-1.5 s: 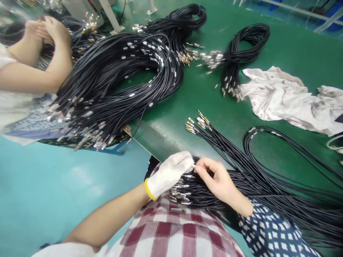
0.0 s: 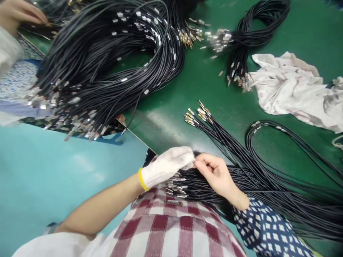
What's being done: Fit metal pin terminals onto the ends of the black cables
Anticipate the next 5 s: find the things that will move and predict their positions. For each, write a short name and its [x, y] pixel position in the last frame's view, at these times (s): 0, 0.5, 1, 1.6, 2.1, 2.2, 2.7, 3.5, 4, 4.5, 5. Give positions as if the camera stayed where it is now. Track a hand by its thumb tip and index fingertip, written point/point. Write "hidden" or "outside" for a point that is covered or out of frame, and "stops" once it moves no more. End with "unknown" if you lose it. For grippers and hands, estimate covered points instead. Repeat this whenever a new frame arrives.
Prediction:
black cable with metal ends: [195, 162] [195, 161] [215, 137] hidden hidden hidden hidden hidden hidden hidden hidden
black cable with metal ends: hidden hidden [201, 154] [201, 158] [185, 155] [185, 155] [186, 156] [186, 155] [183, 153] [209, 134] hidden
left hand: [194, 155]/[187, 166] [195, 153]/[188, 166] [184, 150]/[189, 149] [183, 151]/[181, 162] [179, 151]/[178, 161] [180, 151]/[179, 161] [182, 151]/[182, 161] [183, 150]/[181, 161] [172, 142]/[175, 152] [188, 158]/[190, 161] [175, 144]/[177, 153]
right hand: [193, 160]/[195, 170] [195, 162]/[195, 170] [211, 146]/[214, 143] [210, 161]/[212, 164] [185, 156]/[187, 166] [185, 156]/[188, 167] [185, 157]/[185, 168] [186, 156]/[185, 165] [184, 166]/[180, 161] [213, 137]/[214, 140] [190, 149]/[188, 148]

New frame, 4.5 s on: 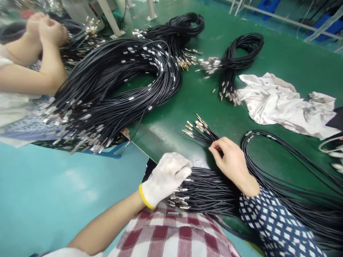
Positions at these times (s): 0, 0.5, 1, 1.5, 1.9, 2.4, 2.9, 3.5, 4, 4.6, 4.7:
black cable with metal ends: hidden [186, 157] [180, 161] [181, 161] [181, 160] [181, 161] [181, 160] [201, 139] hidden hidden hidden
left hand: [188, 167]/[190, 170] [176, 154]/[178, 162] [176, 153]/[177, 163] [179, 154]/[176, 163] [179, 156]/[175, 164] [180, 155]/[175, 165] [180, 155]/[175, 165] [190, 170]/[193, 172] [190, 169]/[191, 171] [183, 157]/[182, 166] [183, 157]/[182, 167]
right hand: [210, 147]/[211, 150] [189, 158]/[187, 157] [178, 163]/[181, 173] [181, 162]/[183, 172] [181, 161]/[186, 172] [180, 161]/[186, 174] [180, 160]/[182, 172] [206, 141]/[207, 142] [195, 142]/[195, 141] [192, 161]/[190, 166] [190, 161]/[190, 170]

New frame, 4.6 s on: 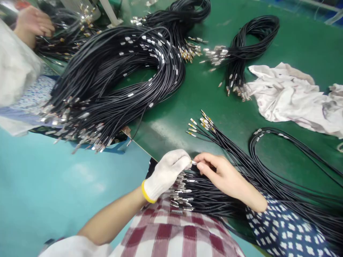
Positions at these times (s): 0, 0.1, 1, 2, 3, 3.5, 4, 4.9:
black cable with metal ends: hidden hidden hidden hidden [197, 153] [191, 155] stops
left hand: [187, 158]/[186, 168] [187, 159]/[186, 169] [191, 156]/[187, 167] [193, 156]/[187, 166] [185, 149]/[189, 153] [185, 151]/[188, 160] [184, 153]/[184, 162] [183, 153]/[187, 155]
right hand: [197, 163]/[194, 168] [194, 163]/[194, 173] [190, 165]/[194, 175] [194, 162]/[194, 173] [203, 155]/[204, 159] [192, 154]/[195, 164] stops

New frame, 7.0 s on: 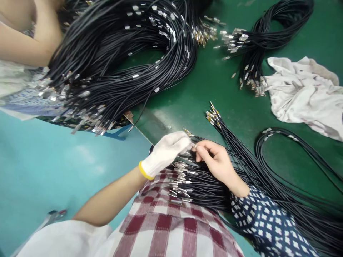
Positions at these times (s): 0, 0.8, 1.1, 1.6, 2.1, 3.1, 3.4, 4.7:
black cable with metal ends: hidden hidden hidden hidden hidden [197, 142] [200, 148] [190, 150]
left hand: [188, 140]/[185, 149] [192, 143]/[186, 151] [192, 143]/[185, 152] [192, 142]/[185, 151] [193, 144]/[186, 153] [197, 174]/[200, 170] [184, 163]/[188, 164] [185, 143]/[185, 153]
right hand: [197, 146]/[198, 158] [194, 147]/[195, 156] [193, 147]/[195, 158] [194, 149]/[195, 158] [194, 148]/[194, 158] [204, 147]/[204, 146] [206, 149]/[206, 152] [190, 151]/[188, 159]

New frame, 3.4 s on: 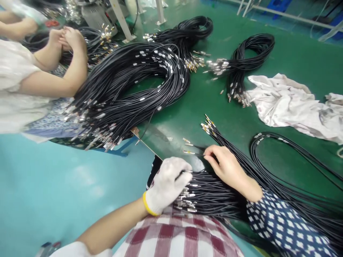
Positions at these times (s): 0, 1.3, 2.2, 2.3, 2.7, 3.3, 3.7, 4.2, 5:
black cable with metal ends: [199, 154] [190, 157] [191, 156] [191, 156] [190, 158] [190, 157] [190, 156] [188, 159] [187, 159]
left hand: [186, 169]/[190, 170] [185, 150]/[186, 160] [187, 150]/[187, 160] [186, 150]/[187, 160] [189, 152]/[186, 161] [192, 153]/[183, 162] [192, 152]/[183, 162] [194, 129]/[199, 140] [190, 118]/[208, 137]
right hand: [205, 155]/[205, 157] [190, 158]/[189, 165] [191, 157]/[188, 164] [191, 157]/[188, 164] [190, 159]/[189, 166] [188, 158]/[190, 166] [188, 158]/[189, 166] [188, 161]/[187, 170] [186, 159]/[187, 168]

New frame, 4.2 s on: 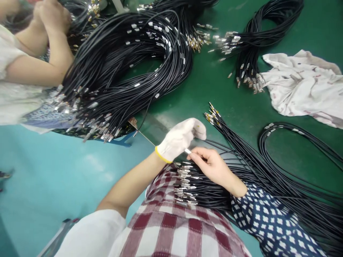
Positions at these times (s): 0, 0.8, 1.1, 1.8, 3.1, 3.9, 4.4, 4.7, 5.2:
black cable with metal ends: [189, 152] [188, 152] [188, 152] [188, 150] [187, 152] [186, 150] [185, 149] [187, 167] hidden
left hand: [197, 120]/[202, 132] [192, 107]/[212, 129] [196, 109]/[220, 126] [197, 109]/[214, 129] [195, 105]/[213, 127] [193, 107]/[209, 122] [183, 104]/[196, 117] [169, 120]/[177, 123] [193, 126]/[186, 140]
right hand: [189, 154]/[188, 164] [187, 152]/[189, 161] [187, 152]/[188, 161] [186, 150]/[187, 159] [187, 152]/[188, 161] [185, 151]/[186, 159] [187, 151]/[182, 155] [198, 178]/[187, 166] [209, 144]/[212, 145]

